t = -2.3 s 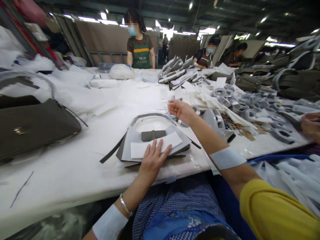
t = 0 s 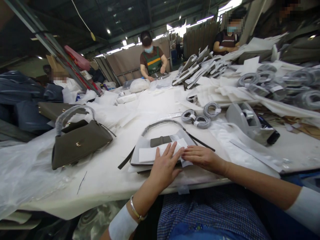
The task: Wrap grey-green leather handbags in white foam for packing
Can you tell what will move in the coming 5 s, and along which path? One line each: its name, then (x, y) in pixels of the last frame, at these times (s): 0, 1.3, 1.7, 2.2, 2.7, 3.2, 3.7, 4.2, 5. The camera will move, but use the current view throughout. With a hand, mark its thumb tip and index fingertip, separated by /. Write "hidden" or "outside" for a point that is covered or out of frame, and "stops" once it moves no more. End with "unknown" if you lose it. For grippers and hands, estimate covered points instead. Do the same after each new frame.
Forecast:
narrow white foam strip: (183, 148) (184, 152) (184, 153) (185, 155) (191, 182) (191, 187) (184, 151) (185, 146) (185, 155)
left hand: (179, 168)/(183, 149) (180, 165)/(185, 153) (180, 164)/(185, 153) (180, 165)/(185, 153) (180, 164)/(185, 154) stops
right hand: (190, 160)/(182, 158) (177, 139)/(177, 140) (183, 146)/(181, 147) (184, 185)/(175, 184) (202, 198)/(192, 199) (196, 206)/(190, 202) (176, 144)/(176, 142) (190, 161)/(181, 151) (191, 168)/(189, 171)

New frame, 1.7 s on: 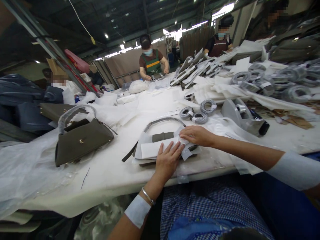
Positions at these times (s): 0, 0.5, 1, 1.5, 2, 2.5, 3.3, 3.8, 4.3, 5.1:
narrow white foam strip: (183, 145) (184, 147) (191, 170) (191, 174) (184, 144) (184, 139) (185, 147) (187, 146) (186, 147) (191, 166)
right hand: (183, 138)/(181, 140) (184, 174)/(176, 174) (202, 184)/(192, 185) (195, 190)/(190, 187) (176, 138)/(176, 137) (189, 151)/(181, 143) (191, 158)/(188, 160) (192, 157)/(186, 158) (203, 175)/(191, 172) (196, 163)/(187, 164)

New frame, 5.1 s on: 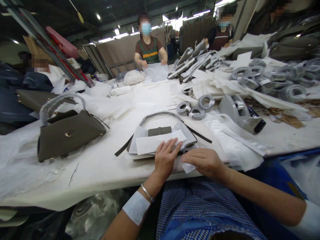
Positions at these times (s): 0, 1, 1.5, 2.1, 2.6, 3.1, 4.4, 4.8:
narrow white foam strip: (186, 163) (181, 143) (180, 138) stops
piece of clear tape: hidden hidden (252, 105) (252, 107) (255, 130) (227, 135) (175, 139) (174, 132)
right hand: (192, 160)/(182, 162) (174, 136)/(175, 133) (249, 107)/(247, 108) (263, 98)/(262, 102) (258, 128)/(259, 129) (231, 141)/(227, 140) (177, 140)/(175, 137) (172, 130)/(172, 125)

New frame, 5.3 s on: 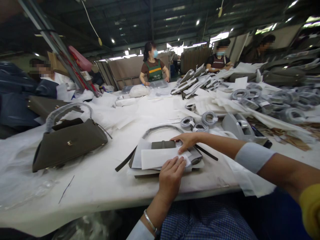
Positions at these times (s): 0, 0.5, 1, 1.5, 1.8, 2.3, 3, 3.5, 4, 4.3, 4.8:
grey-green handbag with white foam padding: (164, 155) (166, 154) (171, 152) (174, 150) (169, 144) (169, 144) (168, 142) (168, 140) (167, 141) (168, 141) (177, 144)
narrow white foam strip: (186, 157) (190, 158) (194, 151) (200, 150) (192, 137) (191, 138) (188, 137) (186, 134) (184, 135) (184, 134) (196, 138)
narrow white foam strip: hidden hidden hidden hidden hidden (240, 164) (237, 165) (227, 175) (199, 178) (177, 176) (183, 184)
left hand: (182, 167)/(187, 161) (181, 170)/(187, 162) (157, 169)/(165, 156) (165, 172)/(167, 156) (159, 167)/(158, 153) (154, 164)/(156, 152) (154, 163)/(155, 150) (154, 162)/(153, 150) (153, 162)/(152, 149) (153, 162)/(153, 149) (161, 163)/(164, 149)
right hand: (180, 155)/(170, 140) (178, 145)/(175, 144) (200, 158)/(186, 152) (195, 172)/(193, 165) (191, 169)/(190, 163) (228, 160)/(225, 157) (218, 157)/(216, 153) (212, 173)/(209, 174) (189, 174)/(189, 155) (167, 167)/(164, 157) (178, 162)/(175, 159)

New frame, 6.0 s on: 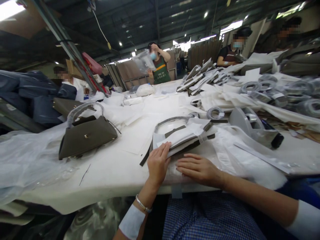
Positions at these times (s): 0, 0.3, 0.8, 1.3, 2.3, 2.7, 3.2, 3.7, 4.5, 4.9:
grey-green handbag with white foam padding: (181, 135) (187, 144) (186, 144) (184, 143) (184, 144) (188, 142) stops
narrow white foam strip: (199, 132) (207, 139) hidden hidden (208, 144) stops
narrow white foam strip: (177, 180) (176, 177) (176, 177) (171, 135) (166, 136) (169, 145) (169, 146) (178, 181) (180, 183) (177, 183)
left hand: (168, 156)/(171, 143) (175, 164)/(178, 151) (172, 160)/(178, 153) (172, 159)/(177, 152) (171, 160)/(178, 152) (172, 159)/(173, 152) (166, 159)/(174, 149) (168, 159)/(175, 150) stops
right hand: (184, 171)/(175, 168) (194, 155)/(184, 147) (184, 139)/(183, 139) (170, 131)/(174, 132) (164, 127)/(165, 129) (174, 150)/(168, 151) (178, 158)/(171, 159) (183, 184)/(171, 178) (183, 181)/(173, 183) (179, 186)/(172, 187)

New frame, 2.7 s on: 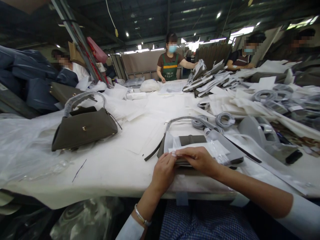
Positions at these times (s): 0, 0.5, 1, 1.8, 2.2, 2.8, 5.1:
narrow white foam strip: (174, 148) (175, 148) (181, 187) (184, 192) (182, 192) (185, 182) hidden
right hand: (182, 155)/(175, 155) (187, 166)/(178, 165) (188, 193)/(176, 185) (192, 193)/(181, 194) (188, 198)/(179, 199) (193, 182)/(183, 183) (272, 126)/(273, 131)

